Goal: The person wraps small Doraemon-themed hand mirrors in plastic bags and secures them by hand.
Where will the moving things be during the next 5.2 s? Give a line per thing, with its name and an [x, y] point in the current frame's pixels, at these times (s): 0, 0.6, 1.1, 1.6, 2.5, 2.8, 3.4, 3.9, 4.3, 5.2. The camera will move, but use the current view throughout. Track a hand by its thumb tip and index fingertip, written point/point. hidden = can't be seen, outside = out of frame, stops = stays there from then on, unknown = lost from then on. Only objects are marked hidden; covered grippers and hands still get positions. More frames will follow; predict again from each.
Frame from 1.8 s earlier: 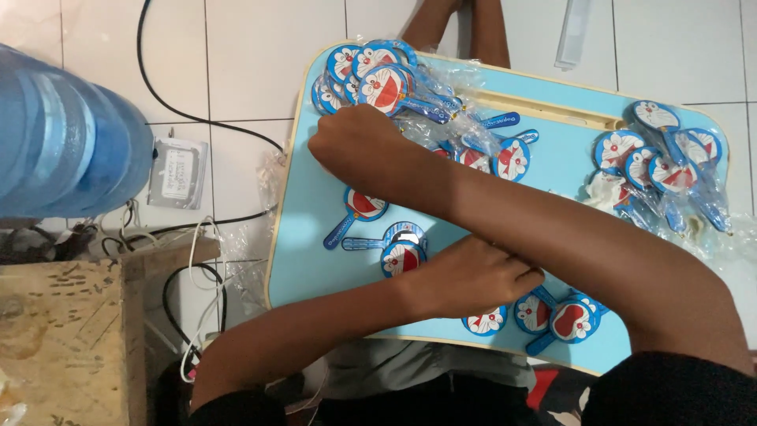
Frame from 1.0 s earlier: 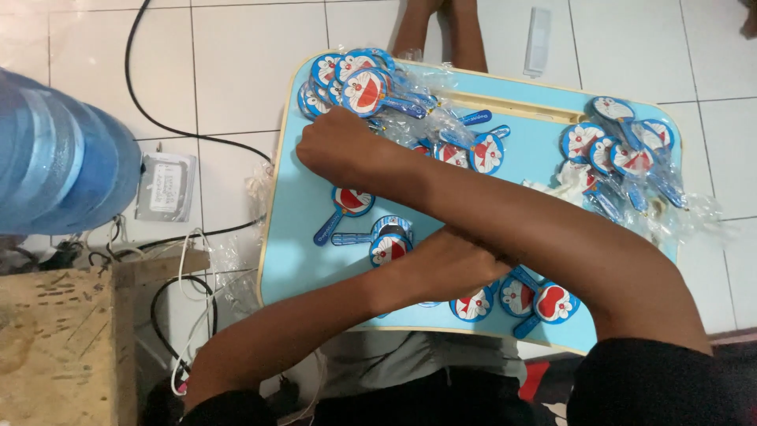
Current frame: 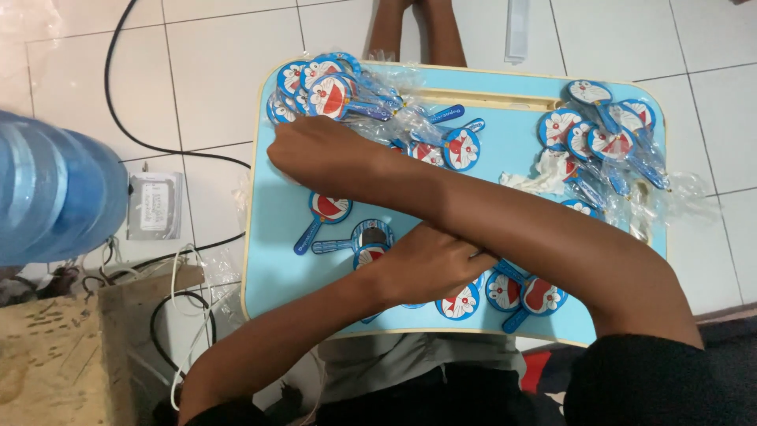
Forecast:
Doraemon hand mirror in clear plastic bag: hidden [455, 209] [459, 209] [457, 212] [462, 214] [466, 214] [464, 219] [464, 220] [465, 224] [465, 229]
small gold twist tie: hidden hidden [486, 206] [485, 204] [479, 205] [482, 208] [481, 214] [481, 217] [479, 223] hidden
left hand: [480, 258]/[497, 252] [477, 207]/[477, 211] [479, 207]/[485, 192] [478, 212]/[477, 200] [469, 219]/[481, 213] [470, 218]/[483, 222] [462, 219]/[476, 214] [460, 223]/[473, 221] [466, 229]/[475, 221] [475, 231]/[483, 217]
right hand: [302, 161]/[297, 163] [567, 151]/[583, 88] [503, 215]/[520, 172] [498, 214]/[523, 162] [495, 216]/[489, 216] [497, 208]/[480, 204] [496, 209]/[477, 209] [495, 217]/[479, 214] [497, 229]/[481, 221] [496, 228]/[485, 226]

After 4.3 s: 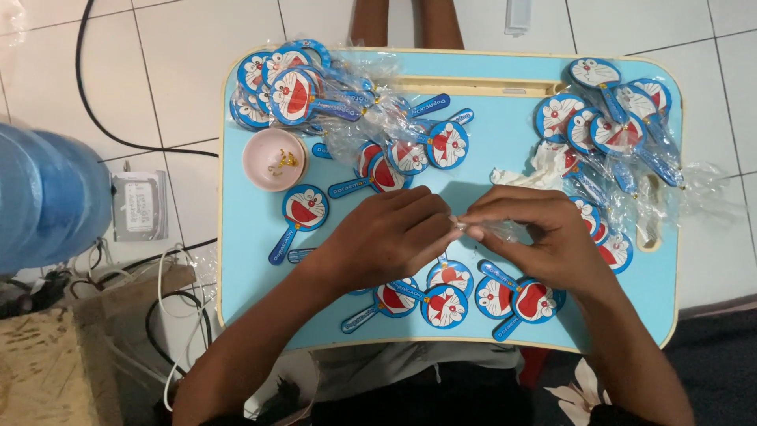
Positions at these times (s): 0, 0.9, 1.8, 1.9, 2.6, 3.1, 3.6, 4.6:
Doraemon hand mirror in clear plastic bag: [442, 225] [444, 230] [448, 223] [450, 226] [448, 223] [437, 234] [432, 240] [430, 230]
right hand: [478, 231]/[461, 222] [479, 228]/[467, 226] [480, 226]/[467, 223] [479, 225]/[464, 223] [477, 220]/[461, 224] [483, 228]/[474, 232] [483, 232]/[474, 239] [478, 227]/[472, 233]

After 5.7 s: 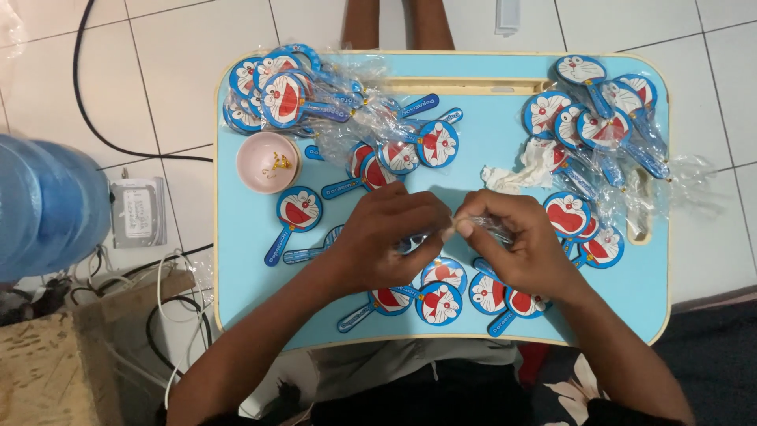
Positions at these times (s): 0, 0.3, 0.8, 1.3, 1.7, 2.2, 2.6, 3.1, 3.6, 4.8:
Doraemon hand mirror in clear plastic bag: [416, 239] [425, 237] [427, 220] [449, 189] [423, 187] [421, 202] [438, 205] [621, 90] [591, 108] [621, 139]
small gold twist tie: [452, 224] [460, 219] [472, 212] [516, 175] [486, 189] hidden hidden hidden hidden hidden
left hand: [439, 230]/[449, 233] [430, 228]/[449, 239] [439, 231]/[449, 204] [423, 191]/[428, 163] [410, 161]/[435, 158] [415, 176]/[433, 193] [432, 186]/[433, 197] [435, 200]/[445, 185] [437, 200]/[446, 194] [351, 155]/[307, 85]
right hand: [463, 223]/[460, 237] [461, 220]/[455, 235] [483, 201]/[473, 219] [524, 166]/[514, 183] [497, 186]/[487, 204] [473, 212]/[466, 225] [488, 225]/[477, 201] [637, 141]/[659, 129] [617, 149]/[639, 124] [373, 165]/[336, 52]

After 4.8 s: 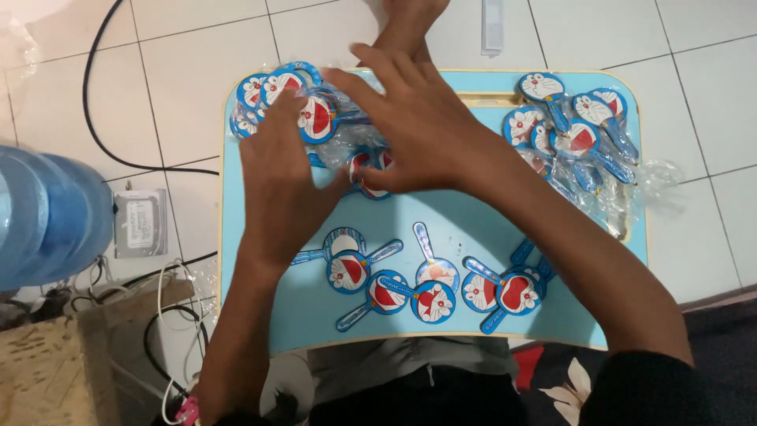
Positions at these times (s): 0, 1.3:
bunch of plastic-wrapped Doraemon mirrors: [315, 111] [375, 110]
left hand: [345, 166]/[304, 100] [329, 147]/[317, 112]
right hand: [366, 174]/[330, 71] [421, 152]/[381, 99]

